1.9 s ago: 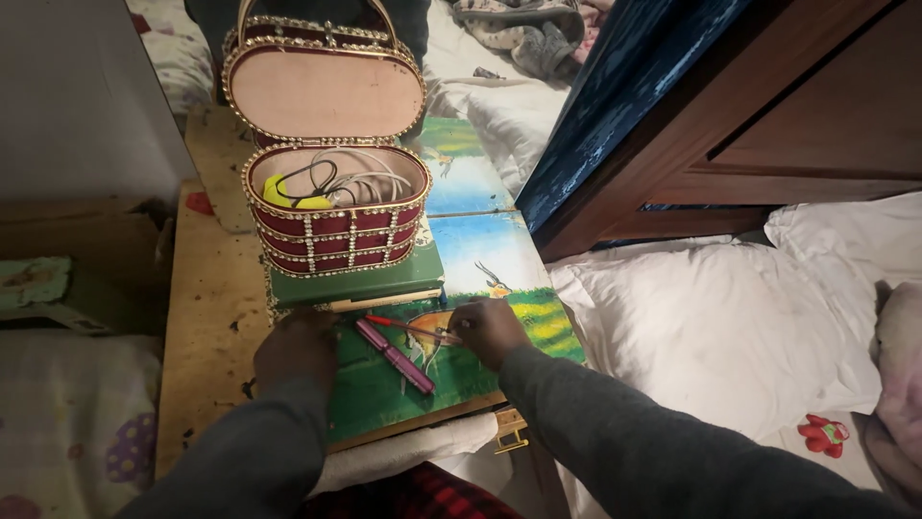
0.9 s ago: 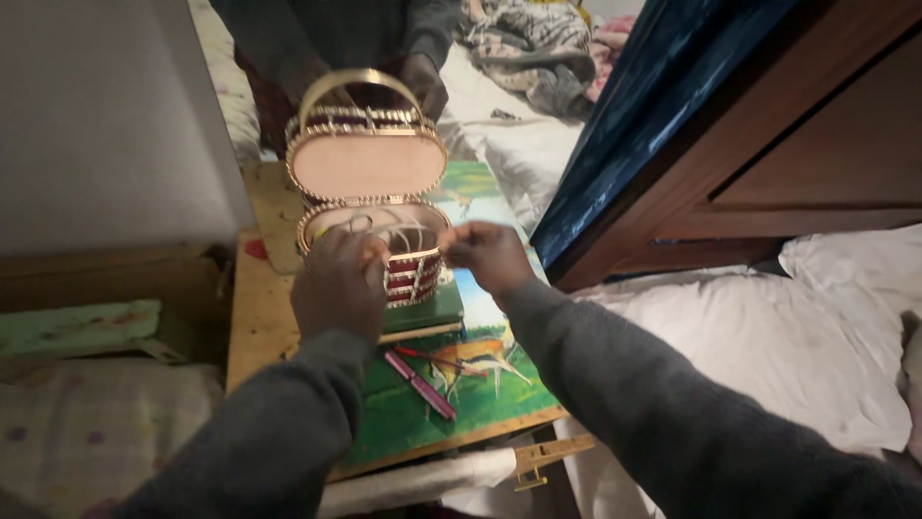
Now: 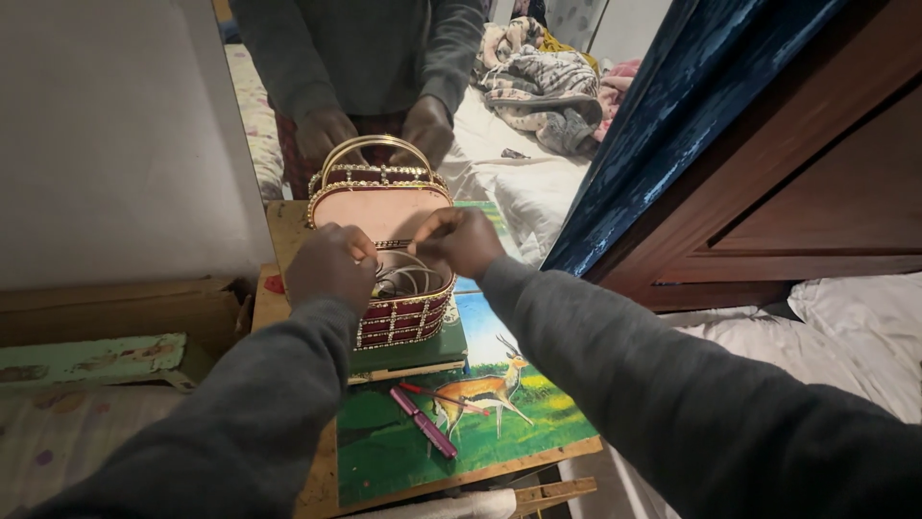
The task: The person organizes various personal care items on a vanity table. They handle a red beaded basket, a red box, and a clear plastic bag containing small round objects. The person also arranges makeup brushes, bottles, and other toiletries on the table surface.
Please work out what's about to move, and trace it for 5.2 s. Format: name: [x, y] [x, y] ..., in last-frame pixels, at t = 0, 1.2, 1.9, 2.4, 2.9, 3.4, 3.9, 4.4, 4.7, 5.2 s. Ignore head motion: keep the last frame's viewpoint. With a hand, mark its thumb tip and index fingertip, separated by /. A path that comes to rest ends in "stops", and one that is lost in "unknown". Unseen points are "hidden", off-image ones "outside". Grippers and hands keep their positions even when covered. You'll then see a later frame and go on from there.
thin pale elastic band: hidden hidden hidden [462, 306] [459, 320] [458, 323] [442, 311] [449, 316] [455, 312] [449, 317]
left hand: [368, 260]/[367, 262] [358, 289]/[346, 294] [367, 249]/[355, 231] [459, 311]/[456, 292] [452, 314]/[445, 311] [450, 328]/[432, 327] [423, 306]/[401, 308] [443, 313]/[423, 309] [458, 321]/[433, 310] [443, 321]/[425, 312]
right hand: [419, 249]/[422, 244] [448, 279]/[458, 288] [489, 284]/[473, 263] [471, 303]/[447, 278] [465, 329]/[460, 334] [464, 330]/[468, 328] [469, 319]/[463, 328] [465, 325]/[457, 321] [469, 321]/[463, 322] [462, 329]/[459, 318]

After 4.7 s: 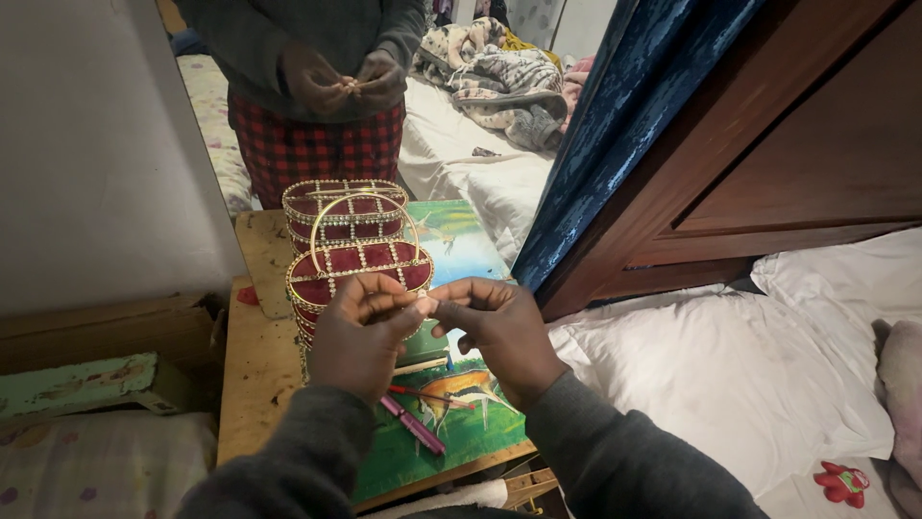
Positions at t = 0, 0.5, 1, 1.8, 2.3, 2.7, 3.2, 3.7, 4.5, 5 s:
thin pale elastic band: [424, 298] [418, 304] [423, 315] [427, 301] [419, 310] [409, 312] [435, 299] [439, 298] [551, 352] [540, 373]
left hand: [427, 307]/[403, 299] [413, 308]/[394, 301] [419, 322]/[395, 320] [415, 307]/[410, 301] [401, 307]/[411, 304] [395, 305]/[403, 304] [395, 307]/[385, 298] [408, 312]/[419, 309] [541, 384]/[536, 380] [474, 342]/[483, 356]
right hand: [437, 306]/[432, 308] [430, 313]/[427, 304] [427, 322]/[436, 328] [452, 296]/[442, 308] [444, 311]/[438, 321] [433, 314]/[425, 317] [460, 294]/[428, 269] [461, 278]/[433, 260] [519, 238]/[515, 242] [470, 287]/[459, 290]

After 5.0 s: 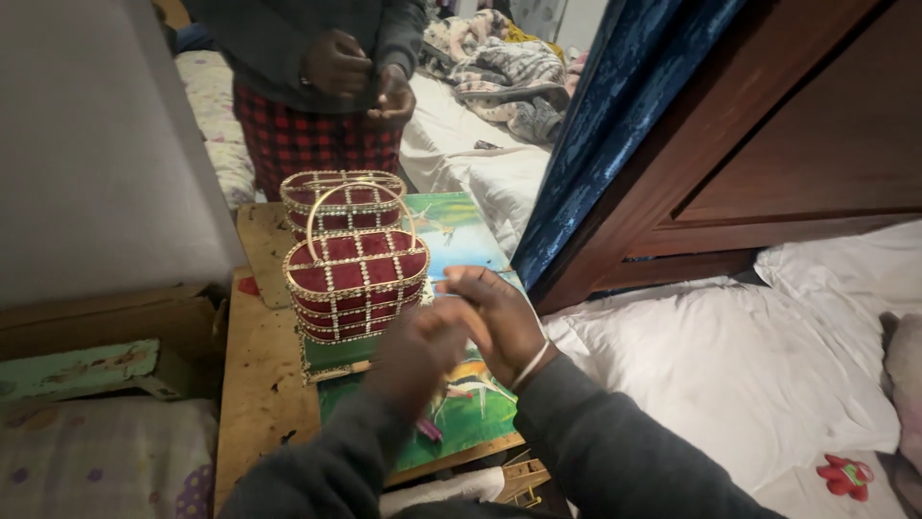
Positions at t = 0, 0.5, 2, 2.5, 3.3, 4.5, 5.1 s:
thin pale elastic band: [532, 365] [527, 397] hidden hidden hidden hidden hidden
pink mascara tube: [429, 430] [429, 430] [429, 430] [406, 398] hidden hidden hidden
blue pen: hidden hidden [360, 372] [281, 467] hidden hidden hidden
left hand: [465, 332]/[474, 346] [390, 344]/[398, 356] [391, 378]/[397, 382] [312, 470]/[325, 470] outside unknown
right hand: [462, 277]/[452, 280] [464, 361]/[461, 365] [440, 399]/[473, 358] [429, 413]/[431, 393] outside outside unknown

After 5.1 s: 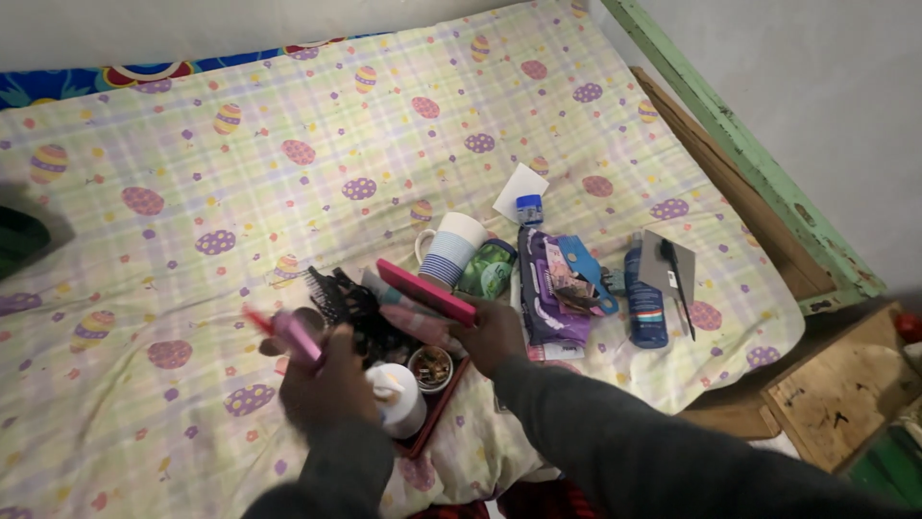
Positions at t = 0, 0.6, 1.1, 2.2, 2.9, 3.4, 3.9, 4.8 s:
pink mascara tube: [298, 340] [320, 310] [327, 299] [844, 400] [757, 437] outside outside outside
red pen: [265, 324] [290, 292] [300, 280] [843, 361] [770, 428] outside outside outside
blue pen: [398, 395] [385, 389] [390, 384] [753, 489] [768, 444] outside outside outside
red box tray: [424, 395] [417, 388] [421, 390] outside outside outside stops
stack of pink beauty packets: [421, 300] [408, 304] [418, 304] outside outside outside outside outside
white pump bottle: [393, 399] [399, 402] [403, 396] outside outside outside stops
cup of makeup brushes: [346, 329] [297, 347] [296, 343] [733, 502] outside outside stops
left hand: [343, 331]/[342, 338] [367, 310]/[366, 317] [375, 305]/[375, 314] [850, 444]/[820, 444] [768, 454]/[763, 474] outside/[888, 509] outside outside
right hand: [449, 329]/[452, 297] [425, 391]/[427, 409] [442, 438]/[437, 408] outside outside outside outside outside

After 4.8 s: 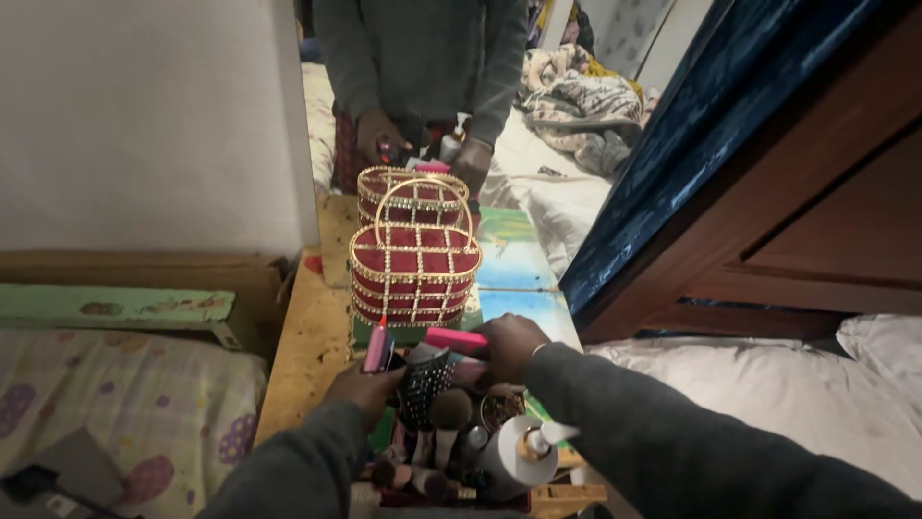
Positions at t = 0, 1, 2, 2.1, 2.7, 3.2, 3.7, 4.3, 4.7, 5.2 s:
pink mascara tube: [376, 350] [319, 300] [175, 369] [212, 371] [250, 384] [341, 367] [350, 381] [334, 388] stops
red pen: [383, 329] hidden hidden hidden [243, 372] [337, 344] [328, 355] [318, 368] stops
blue pen: [389, 352] hidden hidden hidden [244, 383] [336, 360] [327, 372] [316, 386] stops
stack of pink beauty packets: [452, 349] [496, 222] [261, 396] [281, 408] [304, 418] [290, 415] stops
white pump bottle: [519, 457] [519, 457] [519, 457] [519, 457] [519, 457] [519, 457] [519, 457] [531, 427] [542, 378] [358, 247]
left hand: [404, 368]/[401, 371] [376, 276]/[363, 311] [221, 443]/[253, 400] [248, 438]/[266, 416] [291, 426]/[227, 401] [344, 393]/[325, 361] [353, 395]/[334, 333] [416, 464]/[374, 357] [477, 439]/[435, 312] [401, 323]/[356, 249]
right hand: [479, 385]/[467, 341] [521, 255]/[528, 234] [492, 220]/[474, 227] [516, 232]/[497, 237] [527, 298]/[516, 303] [538, 308]/[527, 312] [586, 372]/[588, 347] [520, 452]/[542, 394] [533, 396]/[575, 316] [465, 324]/[490, 237]

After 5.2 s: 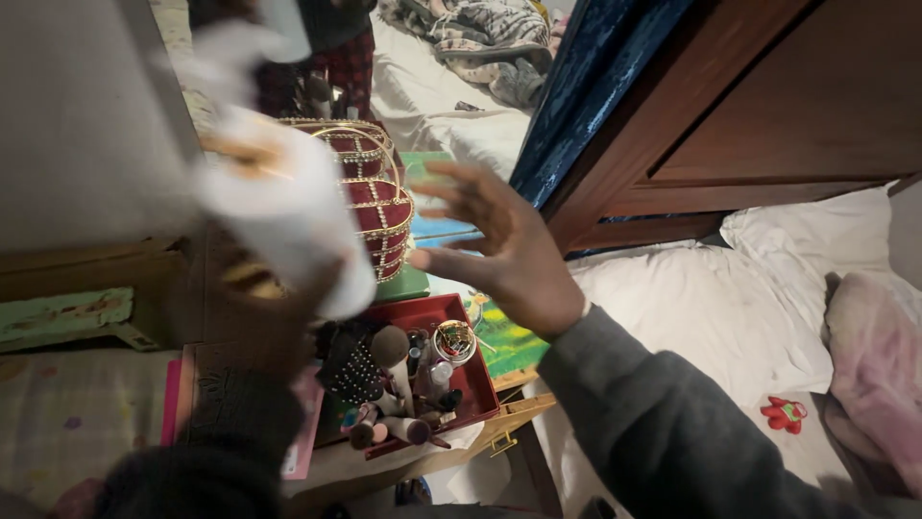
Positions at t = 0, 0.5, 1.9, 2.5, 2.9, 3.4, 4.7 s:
white pump bottle: [285, 213] [179, 280] [241, 284] stops
cup of makeup brushes: [382, 396] [382, 396] [387, 376] [534, 300] [528, 313] stops
black sunglasses bundle: [331, 337] [331, 337] hidden [360, 335] [367, 330] [376, 332] [423, 292]
left hand: [350, 285]/[284, 214] [302, 312]/[266, 277] [356, 442]/[323, 380] [385, 361]/[318, 311] [378, 341]/[346, 319] [392, 352]/[357, 319] [406, 308]/[399, 280]
right hand: [418, 271]/[429, 182] [474, 392]/[468, 363] [441, 371]/[445, 380] [564, 316]/[565, 315] [549, 326]/[563, 337] [565, 311]/[562, 324] [439, 291]/[419, 298]

